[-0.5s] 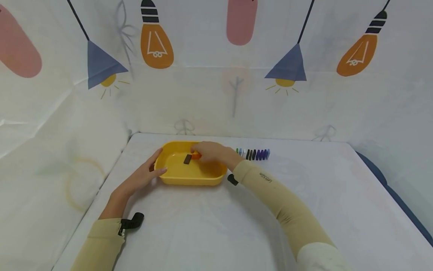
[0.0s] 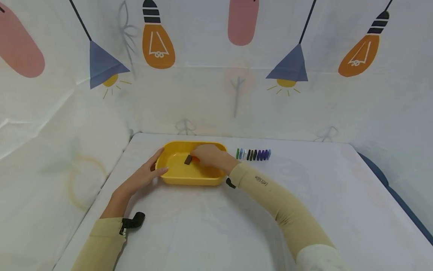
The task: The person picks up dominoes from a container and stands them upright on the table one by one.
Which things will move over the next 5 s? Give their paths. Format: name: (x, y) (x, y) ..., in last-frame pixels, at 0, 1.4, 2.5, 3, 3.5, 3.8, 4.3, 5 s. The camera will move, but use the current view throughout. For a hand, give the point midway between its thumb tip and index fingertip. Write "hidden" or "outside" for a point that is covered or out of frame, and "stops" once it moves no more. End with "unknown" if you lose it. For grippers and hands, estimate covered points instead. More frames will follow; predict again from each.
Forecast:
orange domino: hidden (201, 164) (205, 158) (212, 152) (222, 148) (227, 147) (237, 144) (252, 140)
right hand: (195, 160) (202, 168) (207, 162) (214, 156) (222, 151) (228, 149) (238, 148) (254, 143)

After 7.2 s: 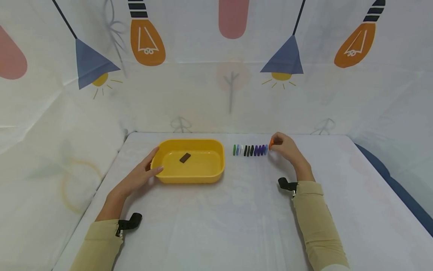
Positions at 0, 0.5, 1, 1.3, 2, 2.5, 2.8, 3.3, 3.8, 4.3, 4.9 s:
right hand: (274, 146) (272, 150) (271, 152) (272, 152) (273, 152) (275, 150) (277, 145) (277, 139) (265, 138) (249, 139) (231, 139)

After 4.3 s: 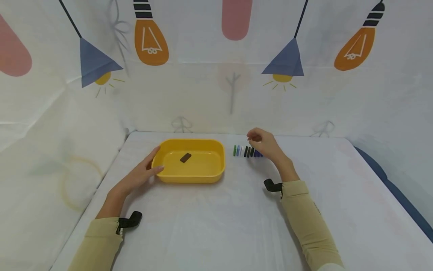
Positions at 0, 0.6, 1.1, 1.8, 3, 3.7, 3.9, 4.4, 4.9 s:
dark brown domino: (185, 157) (185, 157) (185, 157) (185, 157) (189, 163) (194, 166) (195, 167) (198, 163) (199, 160)
right hand: (250, 139) (232, 139) (217, 143) (201, 157) (190, 165) (196, 168) (198, 168) stops

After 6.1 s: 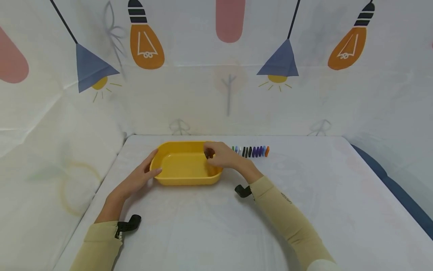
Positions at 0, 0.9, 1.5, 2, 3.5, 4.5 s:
dark brown domino: (208, 154) (221, 149) (233, 150) (247, 145) (273, 145) (271, 151)
right hand: (207, 159) (220, 151) (235, 149) (249, 144) (276, 146) (274, 152)

